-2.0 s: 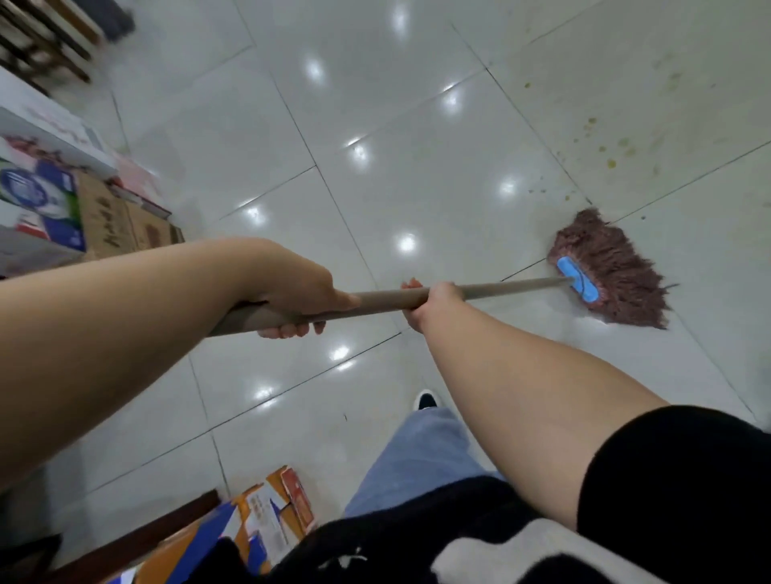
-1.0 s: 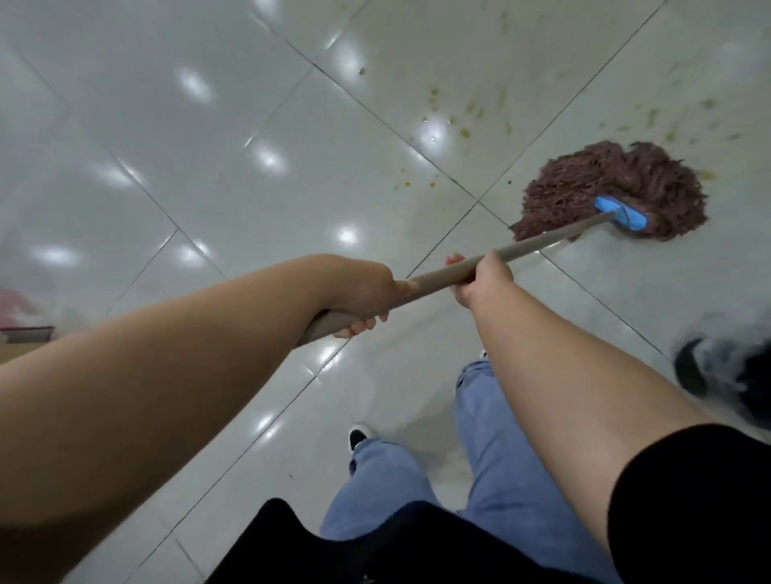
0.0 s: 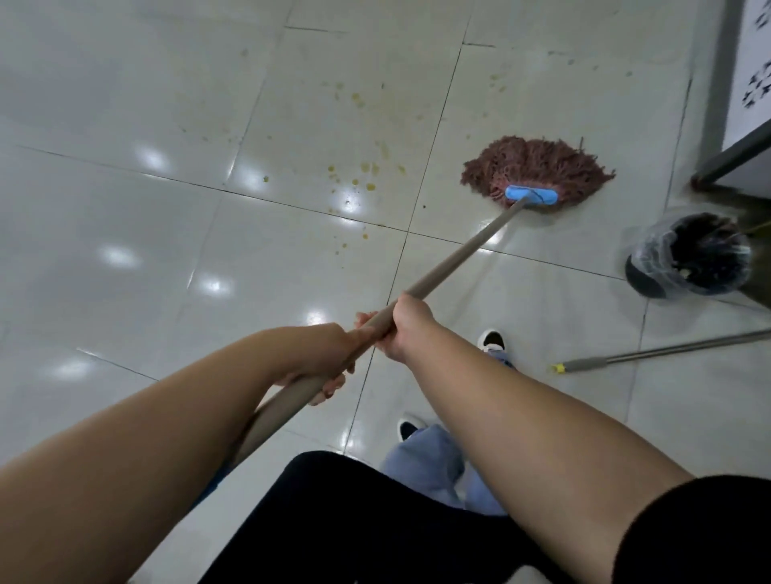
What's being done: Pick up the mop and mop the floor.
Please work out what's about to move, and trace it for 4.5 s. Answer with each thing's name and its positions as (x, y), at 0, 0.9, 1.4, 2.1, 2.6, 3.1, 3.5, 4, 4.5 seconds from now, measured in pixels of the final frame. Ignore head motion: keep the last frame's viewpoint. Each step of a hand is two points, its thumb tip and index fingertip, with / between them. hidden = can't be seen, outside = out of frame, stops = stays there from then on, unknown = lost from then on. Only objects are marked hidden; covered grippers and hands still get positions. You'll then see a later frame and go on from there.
brown string mop with blue-tipped handle: (453, 263) (587, 97) outside outside outside (584, 64) outside outside outside
left hand: (384, 326)/(350, 370) (555, 145)/(537, 195) outside/(596, 13) outside (553, 49)/(545, 81) (566, 131)/(567, 156) outside outside outside
right hand: (393, 294)/(377, 310) (533, 156)/(526, 168) (579, 15)/(573, 25) outside (550, 49)/(542, 59) (548, 138)/(547, 137) outside/(586, 4) outside outside

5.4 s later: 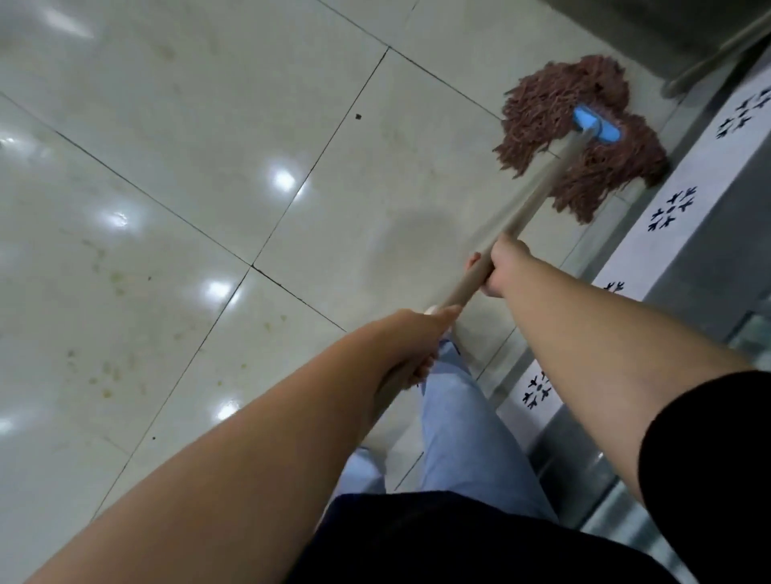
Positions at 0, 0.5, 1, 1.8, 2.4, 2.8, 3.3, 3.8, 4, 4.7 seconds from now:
brown string mop with blue-tipped handle: (528, 211) (297, 383) (269, 420) (422, 190) (48, 539) (115, 456) (226, 207) (90, 385) outside outside
left hand: (461, 309)/(436, 356) (123, 517)/(76, 581) (132, 568)/outside (315, 268)/(289, 313) outside outside (139, 296)/(173, 340) outside outside outside
right hand: (491, 241)/(481, 247) (292, 359)/(279, 364) (285, 396)/(266, 415) (378, 211)/(367, 227) (62, 501)/(63, 526) (136, 449)/(120, 485) (242, 223)/(252, 245) (122, 368)/(130, 380) (56, 490)/(54, 499) outside

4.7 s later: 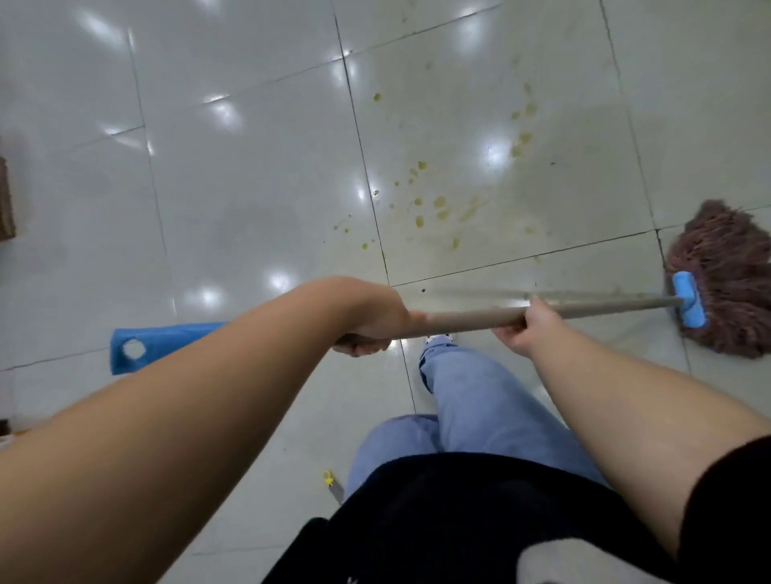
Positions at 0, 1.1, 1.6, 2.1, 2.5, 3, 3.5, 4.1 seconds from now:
brown string mop with blue-tipped handle: (566, 309) (134, 276) (553, 311) outside hidden hidden hidden hidden
left hand: (434, 317)/(380, 343) outside (467, 301)/(416, 319) outside unknown
right hand: (526, 292)/(504, 304) (153, 268)/(115, 271) (532, 284)/(502, 295) outside unknown

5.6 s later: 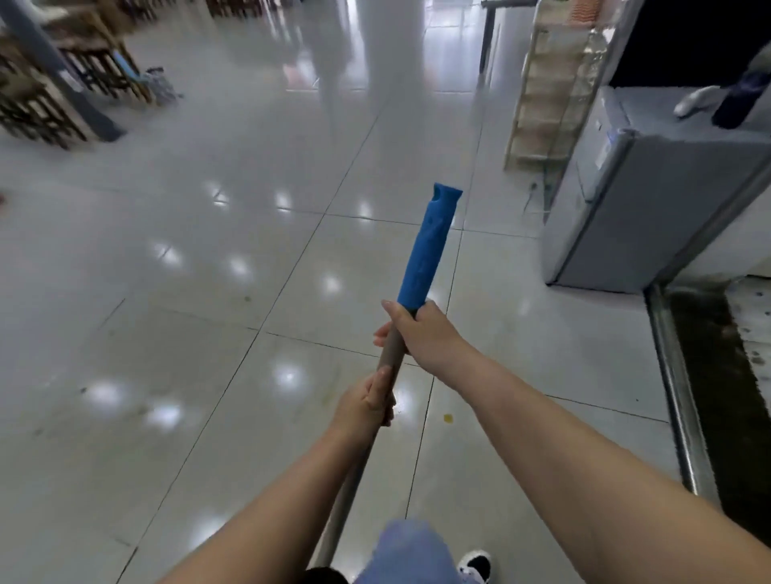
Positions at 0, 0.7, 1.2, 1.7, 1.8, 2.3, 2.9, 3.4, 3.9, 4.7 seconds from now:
brown string mop with blue-tipped handle: (349, 488) (480, 253) (557, 226) (573, 191) (579, 186) (478, 189) (420, 174) (475, 159) (502, 133) (488, 211)
left hand: (385, 364)/(389, 407) (491, 182)/(489, 222) (541, 157)/(533, 194) (529, 156)/(531, 190) (505, 179)/(525, 191) (437, 209)/(431, 232) (399, 224)/(409, 247) (470, 166)/(464, 151) (509, 99)/(503, 95) (494, 176)/(495, 160)
right hand: (380, 298)/(385, 310) (472, 140)/(478, 151) (526, 101)/(516, 108) (525, 31)/(544, 32) (541, 32)/(561, 33) (448, 58)/(442, 91) (367, 62)/(383, 99) (456, 124)/(467, 120) (508, 149)/(509, 148) (491, 230)/(494, 219)

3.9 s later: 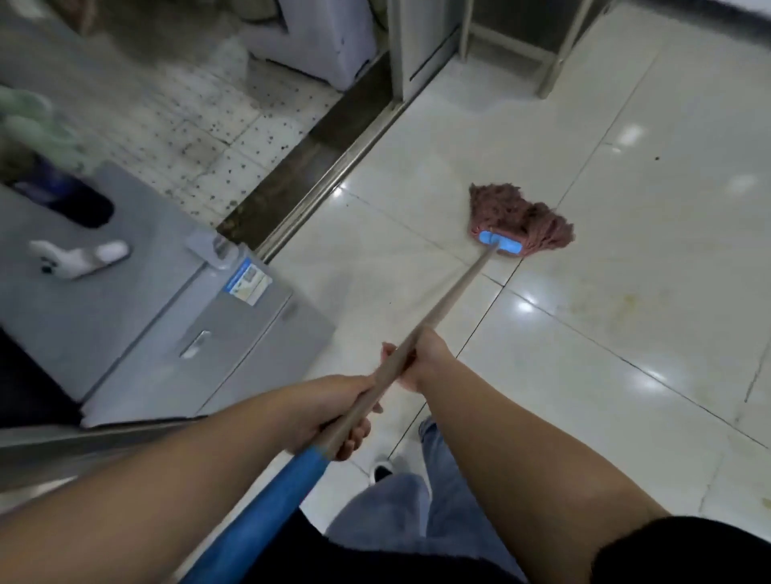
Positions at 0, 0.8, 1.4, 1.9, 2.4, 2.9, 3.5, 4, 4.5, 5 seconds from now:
brown string mop with blue-tipped handle: (434, 317) (529, 195) (553, 174) (339, 505) (344, 548) (595, 289) (624, 415) outside outside (767, 222)
left hand: (388, 372)/(378, 414) (498, 235)/(488, 254) (521, 218)/(510, 234) outside outside (561, 340)/(546, 365) (601, 512)/(600, 565) outside outside (751, 268)/(746, 285)
right hand: (411, 324)/(397, 339) (500, 222)/(494, 227) (524, 202)/(526, 205) unknown

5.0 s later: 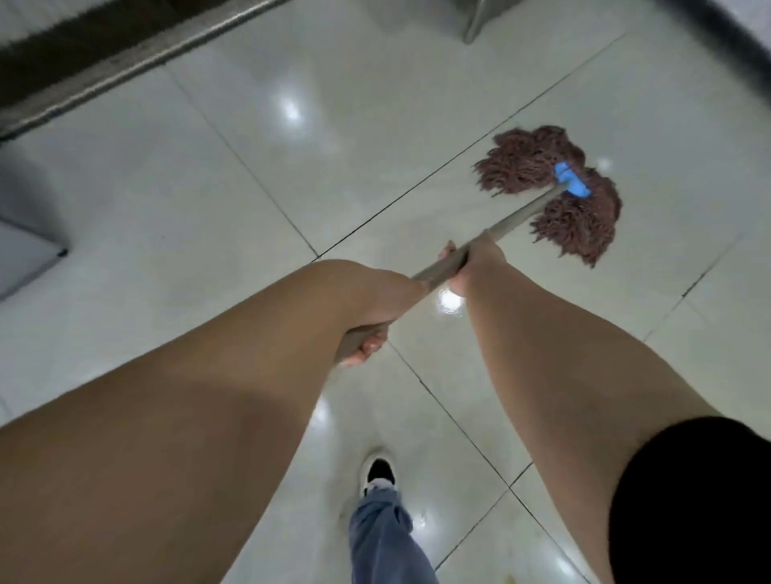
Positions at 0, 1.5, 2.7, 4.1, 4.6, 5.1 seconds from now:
brown string mop with blue-tipped handle: (508, 224) outside (469, 561) (685, 393) outside outside
right hand: (473, 224)/(461, 240) outside (406, 566)/outside (627, 369)/(622, 385) outside outside

